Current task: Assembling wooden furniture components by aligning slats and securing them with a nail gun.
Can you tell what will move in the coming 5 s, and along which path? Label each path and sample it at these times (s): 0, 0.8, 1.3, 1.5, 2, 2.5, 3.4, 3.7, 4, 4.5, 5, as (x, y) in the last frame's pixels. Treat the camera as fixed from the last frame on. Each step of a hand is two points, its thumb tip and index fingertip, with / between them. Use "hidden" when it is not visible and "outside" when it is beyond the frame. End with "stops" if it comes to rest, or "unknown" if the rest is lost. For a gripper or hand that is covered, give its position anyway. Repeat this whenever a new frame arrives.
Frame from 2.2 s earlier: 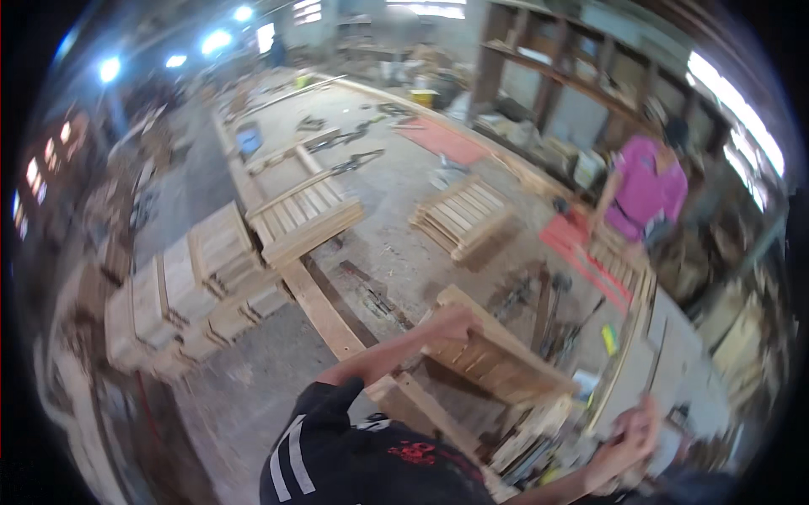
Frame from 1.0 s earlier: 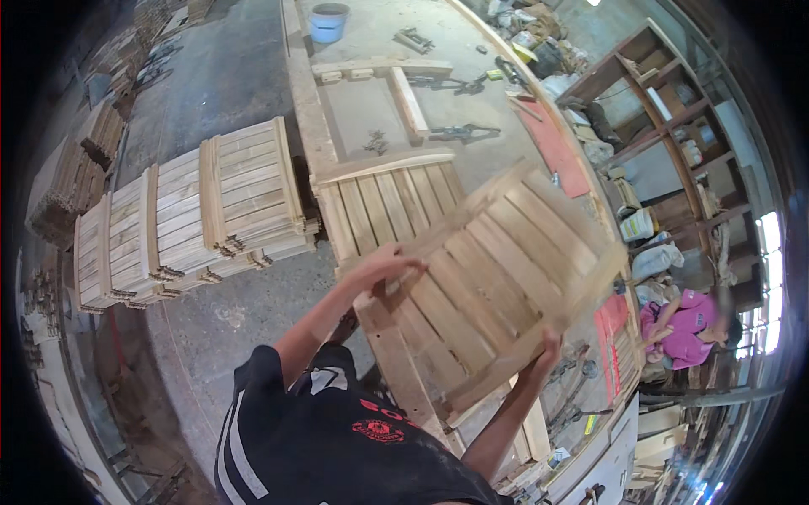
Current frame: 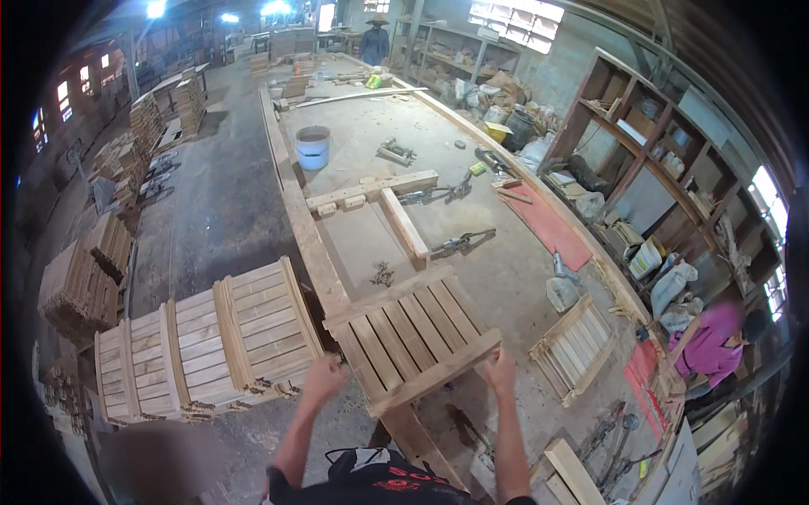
left hand: (349, 372)/(336, 363) (381, 417)/(362, 401) (370, 417)/(356, 400) (373, 418)/(360, 400) (369, 418)/(354, 407) (371, 419)/(363, 421) (357, 414)/(353, 414) (360, 413)/(356, 414) (377, 443)/(368, 446) (543, 364)/(538, 376) (544, 349)/(535, 359)
right hand: (483, 362)/(491, 355) (488, 350)/(491, 322) (488, 344)/(487, 330) (490, 342)/(489, 330) (491, 343)/(497, 332) (493, 345)/(494, 343) (486, 344)/(481, 341) (488, 345)/(485, 341) (488, 370)/(487, 369) outside outside

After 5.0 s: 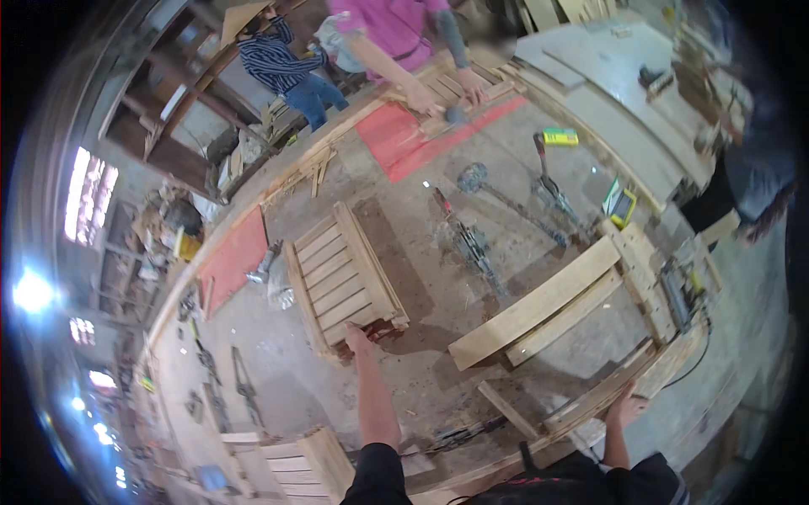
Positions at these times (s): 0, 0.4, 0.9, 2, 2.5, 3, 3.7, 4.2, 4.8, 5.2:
slatted wooden panel: (338, 278) (350, 314) (481, 428) (582, 361) stops
red-handled toggle clamp: (466, 240) (466, 240) (466, 240) (466, 240) (466, 240) (466, 240) (466, 240) (468, 257) (474, 256) (478, 262)
dark-handled toggle clamp: (551, 187) (551, 187) (551, 187) (551, 187) (551, 187) (551, 187) (551, 187) (555, 197) (550, 207) (557, 203)
red-handled toggle clamp: (458, 437) (458, 437) (458, 437) (458, 437) (458, 437) (451, 441) (483, 425) stops
left hand: (344, 321)/(360, 326) (340, 375)/(343, 371) (415, 496)/(418, 471) (516, 423)/(503, 423) (460, 446)/(457, 441) (379, 475)/(395, 466) (490, 338)/(487, 339) (422, 179)/(438, 196) (478, 282)/(482, 288) (464, 410)/(458, 410)
right hand: (633, 381)/(648, 400) (627, 389)/(643, 408) (609, 426)/(632, 392) (621, 366)/(623, 363) (617, 368)/(619, 365) (603, 392)/(611, 377) (600, 282)/(604, 276) (552, 183)/(559, 192) (567, 230)/(582, 233) (686, 282)/(691, 269)

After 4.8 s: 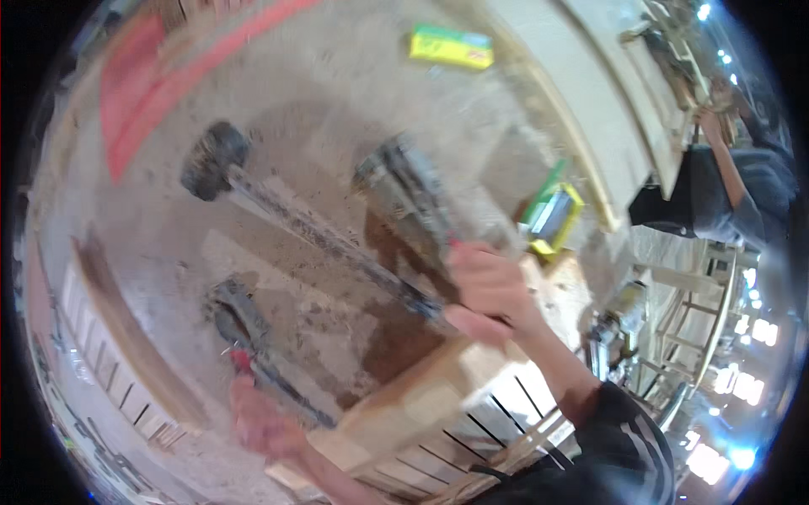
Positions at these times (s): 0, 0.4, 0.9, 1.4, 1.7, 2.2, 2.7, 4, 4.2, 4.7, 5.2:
pneumatic nail gun: (616, 335) (609, 325) (596, 393) (576, 415) (523, 447) (412, 496) outside (525, 481) (552, 454) (563, 449) (584, 426)
red-handled toggle clamp: (243, 331) (252, 294) stops
dark-handled toggle clamp: (411, 196) (427, 171) stops
left hand: (258, 406)/(271, 399) (313, 504)/(306, 500) (324, 501)/(330, 498) (323, 504)/(327, 498) (324, 500)/(326, 494) (326, 503)/(326, 497) (324, 504)/(323, 495) (318, 503)/(316, 494) (315, 504)/(314, 495) stops
right hand: (448, 300)/(482, 300) (620, 316)/(629, 298) (590, 371)/(582, 366) (554, 400)/(558, 398) (503, 435)/(516, 429) (412, 485)/(421, 475) outside/(469, 489) (547, 473)/(535, 453) (574, 447)/(562, 426) (582, 443)/(575, 422) (599, 421)/(591, 400)

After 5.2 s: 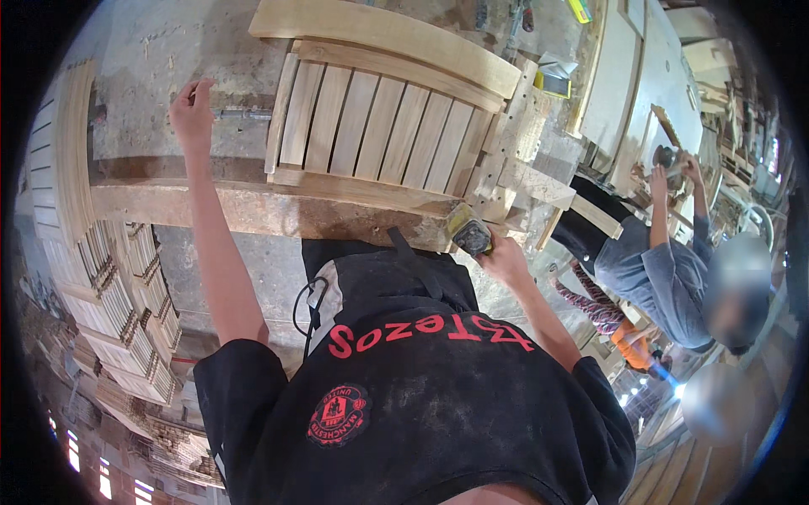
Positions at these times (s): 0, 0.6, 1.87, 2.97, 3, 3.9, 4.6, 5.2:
slatted wooden panel: (383, 129) (383, 129) (383, 129) (383, 129) (383, 129) (378, 125) (80, 113) (60, 145)
pneumatic nail gun: (469, 232) (479, 221) (527, 182) stops
curved wooden block: (389, 35) (389, 35) (403, 44) (409, 39) stops
short wooden spacer strip: (281, 114) (275, 132) (282, 108) (279, 108) (273, 108) (248, 131) stops
left hand: (204, 84)/(210, 83) (309, 57)/(277, 54) outside (260, 152)/(249, 155) (262, 157)/(251, 161) (311, 113)/(283, 112) (41, 199)/(57, 190) (51, 242)/(66, 250)
right hand: (475, 254)/(481, 225) (480, 243)/(488, 234) (521, 61)/(503, 58) unknown

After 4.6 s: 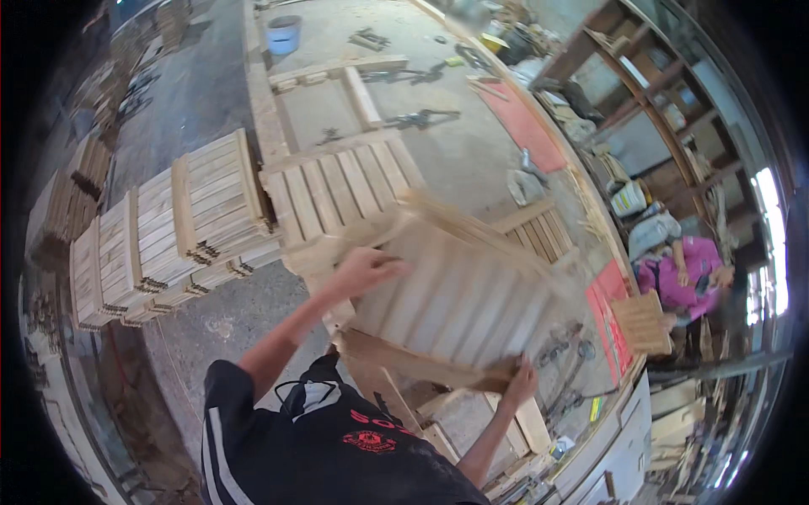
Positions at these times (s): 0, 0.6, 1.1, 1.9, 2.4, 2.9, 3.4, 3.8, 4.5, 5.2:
slatted wooden panel: (455, 297) (351, 196) (343, 193) (345, 193) (352, 191) stops
slatted wooden panel: (537, 234) (537, 234) (537, 234) (537, 234) (537, 234) (537, 234) (537, 234) (529, 255) (478, 381) (476, 437)
left hand: (402, 272)/(390, 277) (275, 209)/(260, 228) (290, 272)/(280, 253) (284, 274)/(279, 274) (277, 274)/(275, 278) (274, 274)/(271, 278) (331, 315)/(322, 322) (424, 289)/(420, 291) (456, 340)/(451, 331) (424, 402)/(420, 389)
right hand: (522, 355)/(517, 359) (440, 192)/(450, 185) (437, 208)/(434, 194) (433, 211)/(436, 210) (431, 213)/(434, 213) (430, 213)/(429, 212) (512, 259)/(526, 260) (524, 289)/(524, 303) (475, 434)/(491, 430) (461, 468)/(466, 467)

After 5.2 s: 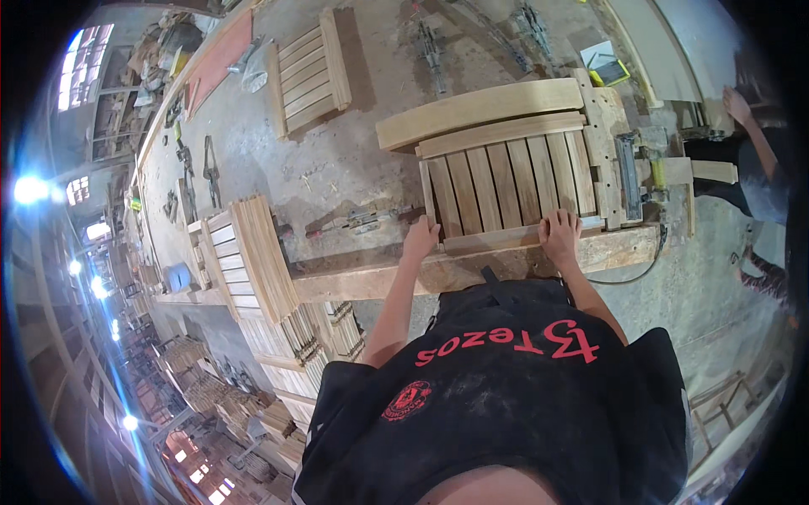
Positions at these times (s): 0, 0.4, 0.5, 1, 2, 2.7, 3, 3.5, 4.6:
pneumatic nail gun: (642, 173) (642, 173) (642, 173) (642, 173) (642, 173) (642, 173) (642, 173) (642, 173) (603, 154)
red-handled toggle clamp: (356, 221) (356, 221) (356, 221) (362, 221) (379, 202) stops
left hand: (437, 226)/(425, 223) (439, 223)/(431, 225) (443, 221)/(432, 223) (297, 229)/(308, 229) (399, 17)/(392, 17) (410, 19)/(424, 30) (425, 54)/(427, 64) (369, 155)/(369, 158) (384, 189)/(383, 194)
right hand: (545, 222)/(549, 215) (548, 223)/(554, 219) (550, 225)/(555, 219) (551, 227)/(556, 222) outside outside/(537, 2) (558, 26)/(557, 43) (666, 181)/(677, 172) (595, 142)/(598, 149)

